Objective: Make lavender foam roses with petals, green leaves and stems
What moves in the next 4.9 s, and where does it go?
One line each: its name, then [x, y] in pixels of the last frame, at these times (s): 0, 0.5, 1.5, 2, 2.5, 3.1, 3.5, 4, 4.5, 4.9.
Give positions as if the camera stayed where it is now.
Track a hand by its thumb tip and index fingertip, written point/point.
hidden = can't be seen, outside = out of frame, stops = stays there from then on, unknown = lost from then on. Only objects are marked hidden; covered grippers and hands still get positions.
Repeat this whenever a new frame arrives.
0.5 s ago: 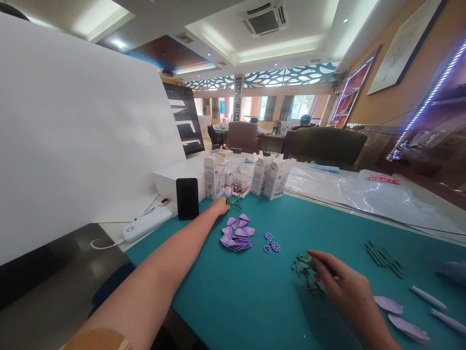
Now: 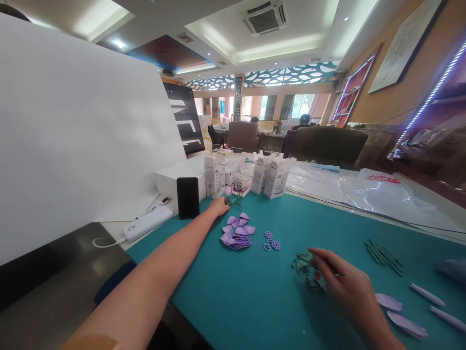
purple wheel-shaped flower base: [275, 245] [275, 245] [275, 245] [275, 245] hidden hidden hidden [269, 238] [278, 229] [279, 233]
left hand: [228, 206]/[225, 203] [224, 208]/[224, 205] [239, 199]/[239, 201] [303, 256]/[284, 264] [283, 238]/[290, 236] [277, 243]/[277, 237] [276, 246]/[275, 243] [274, 226]/[276, 223] [277, 228]/[281, 225] [279, 232]/[282, 226]
right hand: [316, 256]/[309, 252] [341, 252]/[335, 246] [347, 248]/[336, 244] [349, 247]/[338, 242] [344, 253]/[336, 247] [328, 252]/[317, 247] [319, 253]/[307, 247] [286, 261]/[273, 247] [273, 258]/[273, 264] [288, 267]/[280, 272]

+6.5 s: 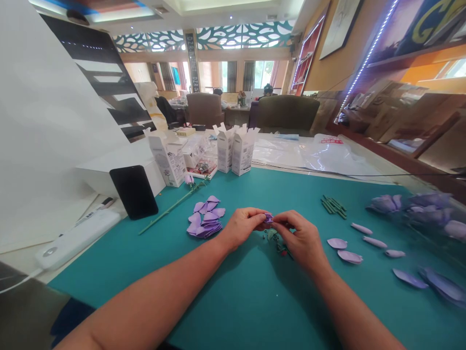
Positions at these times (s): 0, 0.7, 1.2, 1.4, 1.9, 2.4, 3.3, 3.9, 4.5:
left hand: [269, 216]/[272, 215] [272, 223]/[275, 217] [272, 225]/[275, 218] [272, 225]/[276, 219] [273, 225]/[275, 220] [275, 220]/[269, 223] [265, 218]/[265, 218] [264, 213]/[268, 216] [266, 217]/[267, 214]
right hand: [272, 222]/[271, 225] [274, 221]/[273, 225] [274, 222]/[273, 225] [274, 222]/[274, 226] [272, 221]/[275, 226] [270, 222]/[269, 224] [307, 212]/[303, 211] [305, 216]/[299, 216] [301, 221]/[295, 222]

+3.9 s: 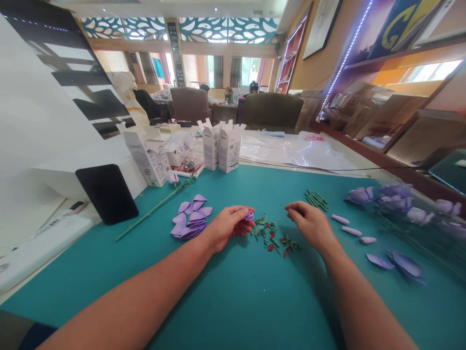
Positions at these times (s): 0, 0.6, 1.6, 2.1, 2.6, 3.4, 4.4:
pale lavender foam bud: [352, 231] [352, 231] [337, 211] [265, 216] [259, 221] [256, 223] [252, 213]
left hand: [250, 210]/[254, 213] [253, 214]/[254, 211] [255, 216]/[255, 213] [258, 229]/[261, 221] [258, 229]/[261, 222] [257, 230]/[261, 223] [258, 225]/[258, 216]
right hand: [290, 211]/[284, 211] [287, 216]/[281, 217] [329, 213]/[325, 209] [264, 217]/[268, 216] [260, 220]/[264, 220] [257, 222]/[262, 224] [291, 204]/[291, 208]

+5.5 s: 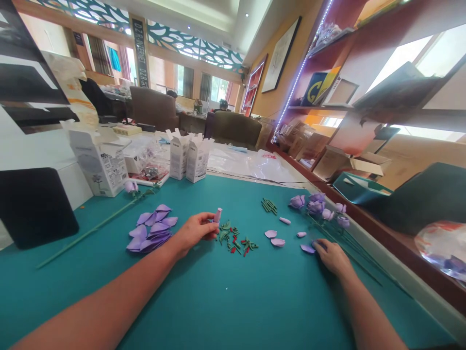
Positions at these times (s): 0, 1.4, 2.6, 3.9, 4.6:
purple foam petal: [320, 244] [266, 226] [236, 214] [209, 220] [212, 220]
right hand: [314, 242]/[314, 242] [273, 229]/[268, 226] [242, 218]/[245, 221] [224, 228]/[219, 225] [224, 228]/[219, 224]

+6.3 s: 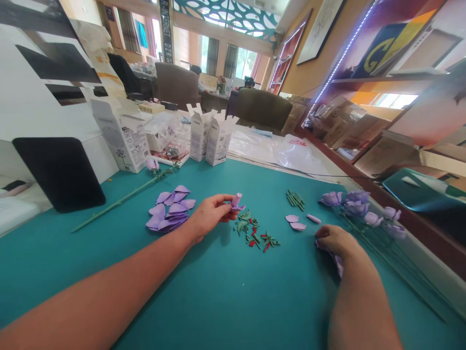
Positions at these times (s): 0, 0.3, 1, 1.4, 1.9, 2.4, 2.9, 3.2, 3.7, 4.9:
purple wheel-shaped flower base: [232, 206] [234, 208] [234, 212] [237, 214] [238, 216] [238, 217] [235, 210] [234, 205] hidden hidden
pale lavender foam bud: [237, 200] [238, 202] [243, 207] [247, 210] [248, 212] [248, 214] [248, 209] [244, 205] [240, 200] [241, 200]
purple foam petal: [239, 208] [240, 211] [241, 218] [244, 220] [244, 222] [245, 225] [238, 214] [236, 206] [230, 202] [232, 202]
purple foam petal: [318, 242] [304, 236] [256, 216] [254, 215] [254, 216] [254, 219] [249, 217] [245, 215] stops
left hand: [237, 205]/[238, 200] [236, 209]/[240, 202] [242, 221]/[246, 210] [246, 222]/[249, 212] [247, 224]/[251, 214] [247, 226]/[252, 216] [243, 218]/[245, 209] [241, 212]/[244, 205] stops

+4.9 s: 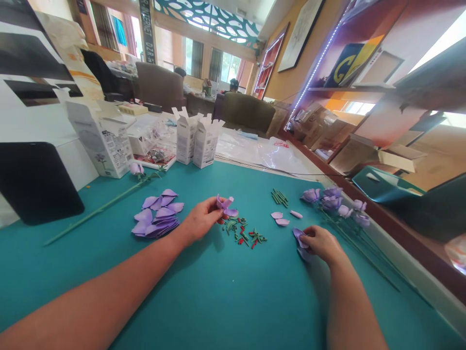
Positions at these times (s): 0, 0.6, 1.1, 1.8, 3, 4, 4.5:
pale lavender foam bud: [229, 201] [229, 202] [230, 204] [232, 210] [234, 220] [235, 220] [227, 207]
purple foam petal: [221, 203] [221, 203] [223, 206] [222, 210] [225, 219] [225, 220] [219, 208]
purple foam petal: [231, 212] [232, 213] [232, 216] [232, 221] [235, 231] [236, 231] [230, 218]
purple foam petal: hidden [305, 239] [309, 227] [242, 215] [240, 212] [237, 214] [234, 202]
left hand: [226, 211]/[230, 204] [227, 211]/[230, 205] [229, 213]/[231, 207] [232, 216]/[234, 212] [233, 217]/[236, 216] [233, 218]/[237, 216] [231, 214]/[232, 210]

